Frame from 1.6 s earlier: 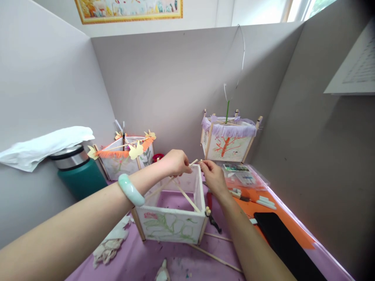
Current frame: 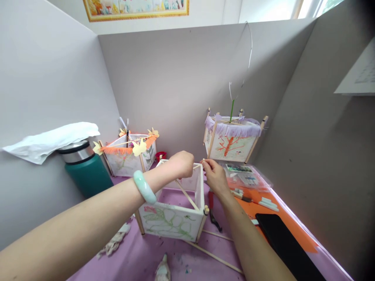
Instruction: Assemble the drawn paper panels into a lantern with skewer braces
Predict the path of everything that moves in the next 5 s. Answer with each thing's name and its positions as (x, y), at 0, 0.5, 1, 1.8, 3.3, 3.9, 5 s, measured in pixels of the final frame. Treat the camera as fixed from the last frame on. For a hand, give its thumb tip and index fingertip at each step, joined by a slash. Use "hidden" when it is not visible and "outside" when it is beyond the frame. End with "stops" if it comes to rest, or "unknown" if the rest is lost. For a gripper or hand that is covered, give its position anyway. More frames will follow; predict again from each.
left hand: (188, 176)/(187, 175) (186, 155)/(187, 156) (132, 199)/(138, 190) (136, 206)/(135, 199) (136, 201)/(139, 202) (191, 173)/(191, 171) (188, 173)/(193, 173)
right hand: (204, 161)/(200, 162) (203, 160)/(200, 161) (201, 162)/(199, 162) (151, 196)/(154, 196) (201, 161)/(200, 160) stops

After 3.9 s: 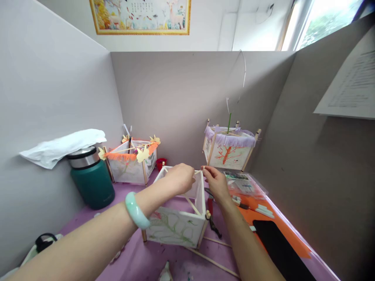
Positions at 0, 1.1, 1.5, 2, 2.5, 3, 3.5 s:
left hand: (193, 179)/(193, 177) (190, 180)/(195, 179) (192, 178)/(194, 176) (193, 178)/(195, 176) (192, 170)/(195, 165) (132, 202)/(136, 193) (139, 204)/(142, 202)

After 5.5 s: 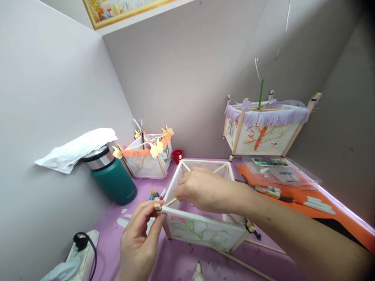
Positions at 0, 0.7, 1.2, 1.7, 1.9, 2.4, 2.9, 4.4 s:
white paper lantern with plant drawings: (203, 212) (202, 212) (202, 211) (201, 208) (201, 207) (201, 207) (198, 208) (201, 191)
left hand: (162, 217)/(160, 207) (161, 214)/(160, 205) (165, 214)/(164, 199) (164, 210)/(167, 204) (164, 210)/(167, 204) (165, 210)/(168, 204) (162, 206)/(158, 192) (173, 159)/(171, 162)
right hand: (186, 198)/(185, 204) (182, 197)/(186, 204) (179, 204)/(180, 209) (242, 148)/(237, 150) (228, 160)/(225, 162) (226, 161)/(223, 165) (226, 161)/(224, 163) (242, 198)/(250, 206)

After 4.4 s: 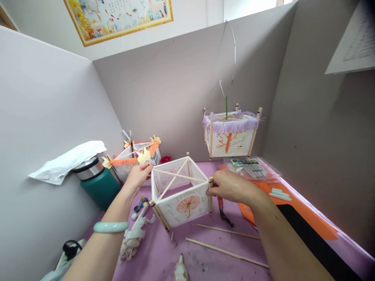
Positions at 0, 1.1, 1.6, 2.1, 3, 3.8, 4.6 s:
left hand: (157, 165)/(157, 168) (157, 164)/(156, 171) (158, 199)/(159, 195) (171, 223)/(173, 220) (164, 217)/(168, 213) (162, 214)/(166, 205) (153, 198)/(160, 190)
right hand: (212, 192)/(217, 198) (214, 194)/(218, 198) (211, 186)/(212, 188) (210, 197)/(212, 198) (206, 204)/(209, 206) (203, 208)/(208, 212) (203, 209)/(208, 212)

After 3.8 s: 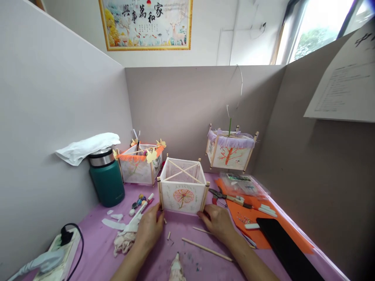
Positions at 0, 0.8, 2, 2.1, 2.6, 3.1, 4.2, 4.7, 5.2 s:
left hand: (162, 212)/(165, 204) (166, 189)/(171, 184) (201, 165)/(197, 164) (201, 165)/(197, 165) (168, 157)/(165, 160) (168, 157)/(170, 157) (167, 158)/(170, 159) (168, 158)/(170, 158) (169, 155)/(169, 161)
right hand: (201, 211)/(204, 216) (201, 212)/(204, 216) (201, 211)/(204, 215) (201, 212)/(203, 215) (210, 169)/(208, 173) (171, 164)/(174, 164) (174, 164)/(172, 164) unknown

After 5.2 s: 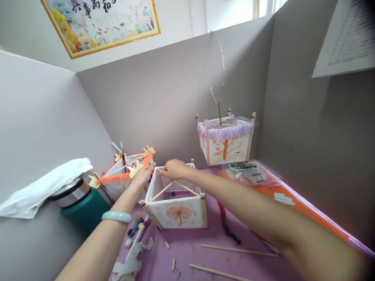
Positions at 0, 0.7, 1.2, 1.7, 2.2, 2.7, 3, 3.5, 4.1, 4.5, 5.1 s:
right hand: (159, 173)/(166, 175) (161, 175)/(162, 174) (161, 165)/(166, 169) (207, 180)/(201, 186) (208, 202)/(212, 206) (209, 199)/(210, 201) (211, 207)/(213, 209) (210, 210)/(210, 209) (212, 218)/(212, 219) (210, 223)/(211, 221) (210, 212)/(211, 214)

